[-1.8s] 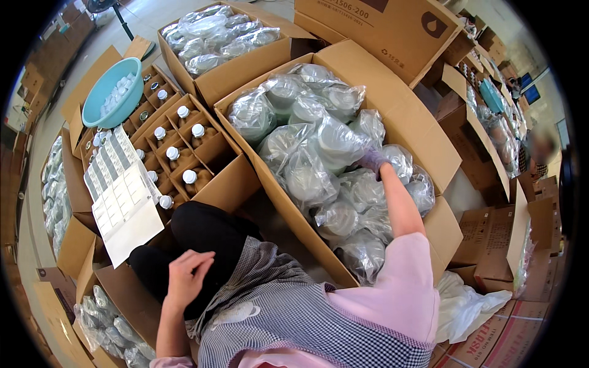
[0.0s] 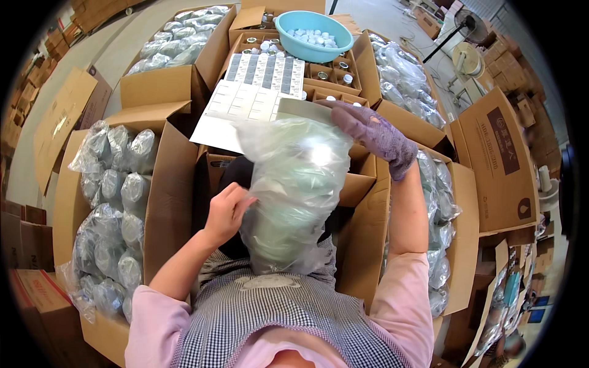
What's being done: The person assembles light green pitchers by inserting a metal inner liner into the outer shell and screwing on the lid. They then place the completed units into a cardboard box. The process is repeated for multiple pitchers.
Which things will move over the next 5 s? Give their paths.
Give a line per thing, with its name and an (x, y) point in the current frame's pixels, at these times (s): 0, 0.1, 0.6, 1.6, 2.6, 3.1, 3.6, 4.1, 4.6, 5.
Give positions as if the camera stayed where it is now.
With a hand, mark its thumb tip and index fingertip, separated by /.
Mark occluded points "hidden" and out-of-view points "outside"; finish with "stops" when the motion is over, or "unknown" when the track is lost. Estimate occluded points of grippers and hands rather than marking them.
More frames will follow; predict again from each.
light green pitcher shell: (294, 189) (295, 188) (293, 185) (300, 187) (305, 193) (307, 190) (302, 196) (299, 196) (293, 196) (292, 196)
gray round screw-on cap: (306, 110) (315, 111) (307, 116) (312, 121) (317, 122) (317, 122) (307, 121) (297, 117) (285, 117) (287, 116)
clear plastic bag: (292, 193) (280, 207) (283, 224) (291, 228) (296, 230) (297, 229) (294, 229) (295, 222) (291, 224) (290, 226)
black brand sticker: (318, 155) (317, 152) (311, 160) (313, 166) (317, 170) (316, 170) (311, 168) (305, 166) (301, 163) (297, 161)
left hand: (250, 204)/(252, 197) (239, 237)/(245, 232) (269, 163)/(265, 150) (289, 166)/(289, 151) (292, 162)/(288, 145) (296, 169)/(303, 159) (306, 174)/(320, 161) (297, 167)/(313, 159) (296, 164)/(309, 158) (284, 162)/(299, 155)
right hand: (330, 133)/(325, 103) (328, 130)/(325, 106) (316, 178)/(326, 99) (315, 182)/(329, 105) (332, 183)/(336, 106) (341, 171)/(330, 107) (330, 167)/(315, 100) (317, 162)/(305, 94) (305, 161)/(290, 94) (310, 161)/(292, 98)

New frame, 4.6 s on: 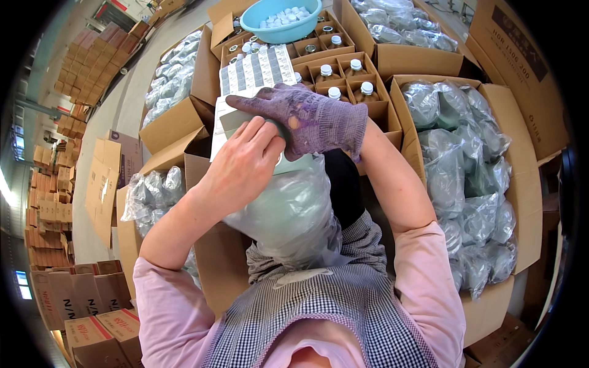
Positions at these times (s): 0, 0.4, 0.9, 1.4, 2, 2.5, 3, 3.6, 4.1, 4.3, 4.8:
light green pitcher shell: (281, 189) (281, 188) (278, 187) (281, 185) (283, 187) (301, 173) (315, 169) (343, 177) (312, 168) (307, 176) (314, 180)
gray round screw-on cap: (241, 120) (244, 117) (239, 118) (240, 116) (246, 115) (280, 105) (292, 100) (344, 103) (283, 99) (276, 103) (277, 104)
clear plastic bag: (287, 216) (287, 219) (287, 218) (288, 218) (286, 219) (294, 220) (302, 218) (312, 235) (323, 231) (307, 236) (307, 237)
black brand sticker: (274, 155) (271, 154) (268, 156) (272, 156) (272, 159) (184, 148) (258, 171) hidden hidden hidden hidden
left hand: (269, 158)/(278, 147) (260, 159)/(268, 147) (260, 154)/(266, 145) (272, 149)/(270, 143) (271, 160)/(274, 150) (177, 149)/(175, 146) (256, 168)/(251, 170) (288, 166)/(300, 153) (294, 206)/(281, 184) (273, 152)/(263, 141) (276, 136)/(271, 131)
right hand: (289, 148)/(230, 98) (293, 146)/(238, 100) (290, 151)/(234, 100) (289, 147)/(234, 96) (296, 146)/(238, 93) (324, 146)/(278, 87) (299, 132)/(295, 86) (349, 54)/(333, 69) (299, 72)/(295, 90) (293, 76)/(289, 93) (285, 97)/(285, 95)

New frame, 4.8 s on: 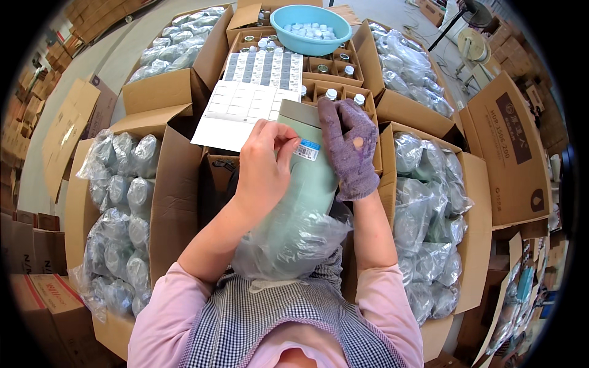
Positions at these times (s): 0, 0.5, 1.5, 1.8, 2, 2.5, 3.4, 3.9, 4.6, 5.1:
light green pitcher shell: (302, 193) (302, 192) (285, 190) (276, 192) (283, 185) (283, 180) (297, 171) (290, 147) stops
gray round screw-on cap: (304, 113) (304, 113) (285, 112) (274, 112) (300, 112) (301, 109) (304, 105) (299, 87) stops
clear plastic bag: (290, 247) (288, 247) (280, 244) (276, 244) (278, 234) (281, 231) (303, 246) (276, 238) stops
small blue barcode sticker: (307, 149) (308, 150) (297, 159) (271, 166) (207, 143) (228, 165) hidden hidden hidden hidden
left hand: (293, 143)/(291, 136) (294, 147)/(292, 142) (284, 161)/(284, 159) (270, 169)/(260, 162) (205, 146)/(201, 145) (227, 165)/(223, 165) (288, 226)/(265, 210) (245, 100)/(247, 80) (212, 76)/(211, 84) (201, 94)/(201, 80)
right hand: (320, 111)/(320, 109) (320, 108)/(326, 115) (309, 114)/(303, 107) (302, 106)/(303, 106) (331, 105)/(331, 113) (339, 108)/(336, 111) (330, 108)/(322, 107) (326, 91)/(317, 92) (290, 96)/(294, 94) (308, 81)/(309, 78)

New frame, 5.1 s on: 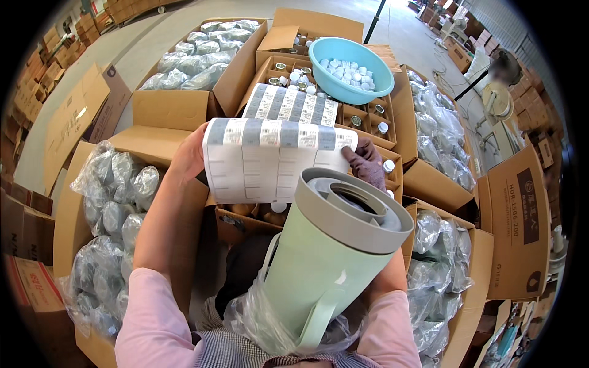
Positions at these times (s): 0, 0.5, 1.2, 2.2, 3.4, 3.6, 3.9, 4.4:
sheet of barcode labels: (279, 143) (281, 150) (271, 148) (281, 149) (280, 155) stops
left hand: (217, 139)/(220, 117) (232, 161)/(231, 130) (229, 130)/(227, 128) (234, 125)/(233, 121) (242, 156)/(252, 147) (246, 155)/(253, 147) (252, 159)/(258, 151) (242, 159)/(252, 152)
right hand: (345, 148)/(347, 144) (346, 161)/(351, 142) (329, 158)/(331, 122) (343, 154)/(348, 143) (281, 156)/(280, 151) (276, 157)/(274, 152) (278, 158)/(277, 153) (279, 162)/(277, 155)

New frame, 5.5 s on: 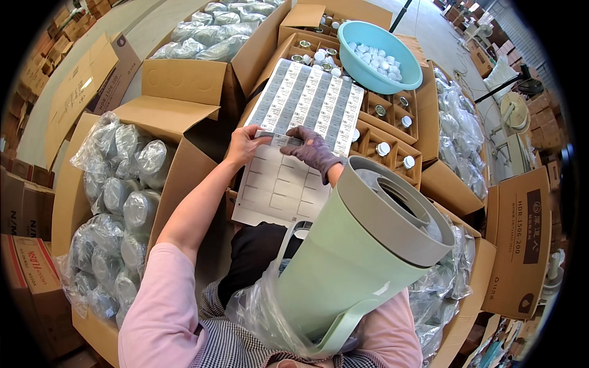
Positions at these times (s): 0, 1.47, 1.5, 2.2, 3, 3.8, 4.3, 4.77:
light green pitcher shell: (350, 271) (350, 271) (350, 271) (350, 271) (342, 287) (326, 303) stops
gray round screw-on cap: (396, 209) (396, 209) (396, 209) (396, 209) (403, 213) (383, 231) (387, 236) (382, 236)
clear plastic bag: (281, 322) (281, 322) (281, 322) (281, 322) (301, 333) (292, 340) (296, 342) (298, 345)
sheet of barcode labels: (297, 138) (297, 140) (297, 139) (316, 133) stops
gray and white barcode label: (271, 139) (277, 138) (277, 138) (308, 103) (353, 194) (362, 273) (365, 281) (358, 278)
left hand: (269, 139)/(270, 133) (275, 140)/(277, 137) (274, 140)/(275, 137) (309, 102)/(320, 90) (340, 178)/(339, 182) (364, 267)/(352, 261) (365, 270)/(357, 266) (358, 273)/(329, 264)
right hand: (286, 147)/(289, 138) (283, 152)/(285, 138) (284, 152)/(286, 137) (361, 99)/(358, 91) (446, 227)/(427, 194) (405, 273)/(390, 216) (381, 293)/(390, 222) (377, 286)/(387, 221)

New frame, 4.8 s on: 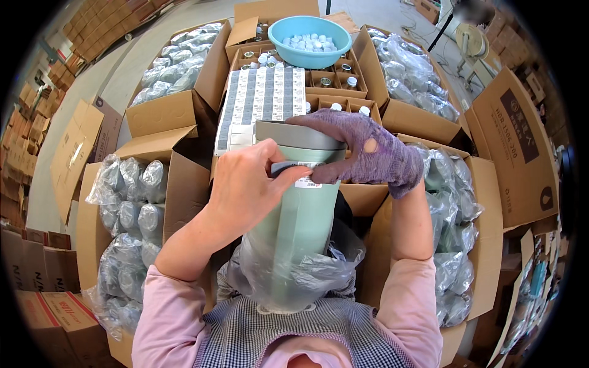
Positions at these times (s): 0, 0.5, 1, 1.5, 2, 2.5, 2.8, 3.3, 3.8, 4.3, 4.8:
light green pitcher shell: (293, 213) (297, 215) (285, 237) (289, 230) (295, 201) stops
gray round screw-on cap: (299, 134) (303, 137) (277, 199) (291, 154) (301, 133) (305, 130) (315, 91) (296, 98) (311, 103) (321, 102) (328, 102)
left hand: (300, 173)/(272, 170) (257, 148)/(241, 114) (270, 203)/(278, 198) (239, 152)/(272, 112) (231, 106)/(255, 70) (259, 147)/(294, 109) (293, 109)/(295, 79) (302, 118)/(303, 102) (307, 139)/(310, 114) (304, 138)/(304, 112) (313, 138)/(317, 118)
right hand: (320, 177)/(294, 121) (320, 181)/(295, 117) (296, 221)/(285, 205) (317, 127)/(313, 151) (375, 120)/(352, 90) (363, 80)/(315, 76) (319, 58)/(321, 54) (302, 126)/(294, 100) (315, 115)/(326, 85) (330, 111)/(341, 92) (322, 118)/(344, 91)

